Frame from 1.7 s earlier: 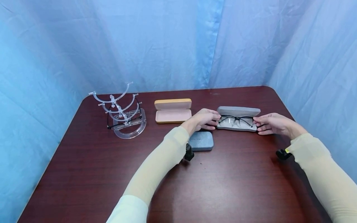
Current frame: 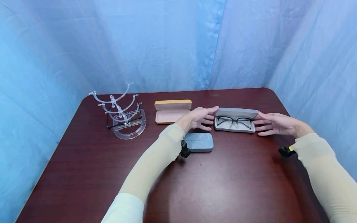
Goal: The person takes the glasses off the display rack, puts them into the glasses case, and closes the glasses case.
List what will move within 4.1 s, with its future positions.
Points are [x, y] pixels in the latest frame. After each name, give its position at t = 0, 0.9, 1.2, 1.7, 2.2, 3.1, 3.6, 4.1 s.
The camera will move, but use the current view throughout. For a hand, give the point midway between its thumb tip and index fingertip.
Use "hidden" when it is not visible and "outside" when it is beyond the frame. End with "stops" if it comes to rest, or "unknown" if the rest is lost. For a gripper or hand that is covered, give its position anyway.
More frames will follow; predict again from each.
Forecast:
left hand: [219, 110] [216, 108] [216, 108] [217, 109] [217, 115] [217, 117] [216, 114] [208, 109]
right hand: [258, 115] [252, 110] [253, 111] [254, 109] [252, 115] [252, 118] [253, 116] [249, 104]

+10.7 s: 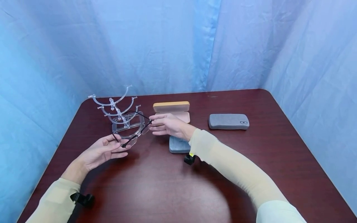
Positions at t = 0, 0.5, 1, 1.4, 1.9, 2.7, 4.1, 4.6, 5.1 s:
black half-rim glasses: [138, 134] [149, 134] [159, 129] [168, 124] [175, 122] [188, 121] [184, 121] stops
left hand: [124, 142] [136, 142] [145, 135] [152, 126] [161, 120] [174, 118] [170, 117] stops
right hand: [154, 120] [164, 119] [177, 118] [188, 116] [197, 118] [209, 117] [205, 118] stops

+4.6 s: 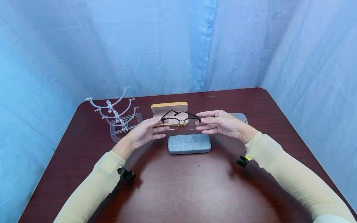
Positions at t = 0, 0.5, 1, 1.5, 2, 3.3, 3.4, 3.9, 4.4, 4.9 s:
left hand: [168, 117] [168, 116] [168, 116] [167, 114] [166, 114] [164, 115] [165, 115] [168, 118] [172, 121] [173, 124]
right hand: [202, 118] [201, 119] [201, 118] [200, 118] [197, 118] [194, 115] stops

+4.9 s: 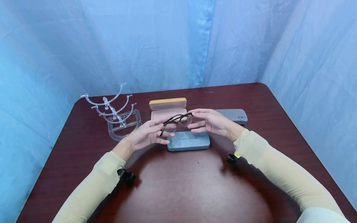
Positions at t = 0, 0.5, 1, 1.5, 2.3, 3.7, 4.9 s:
black half-rim glasses: [177, 121] [176, 121] [175, 120] [176, 119] [171, 111] [170, 112] [170, 114]
left hand: [172, 121] [172, 122] [166, 118] [165, 118] [158, 112] stops
right hand: [193, 114] [193, 114] [192, 115] [193, 114] [189, 107] stops

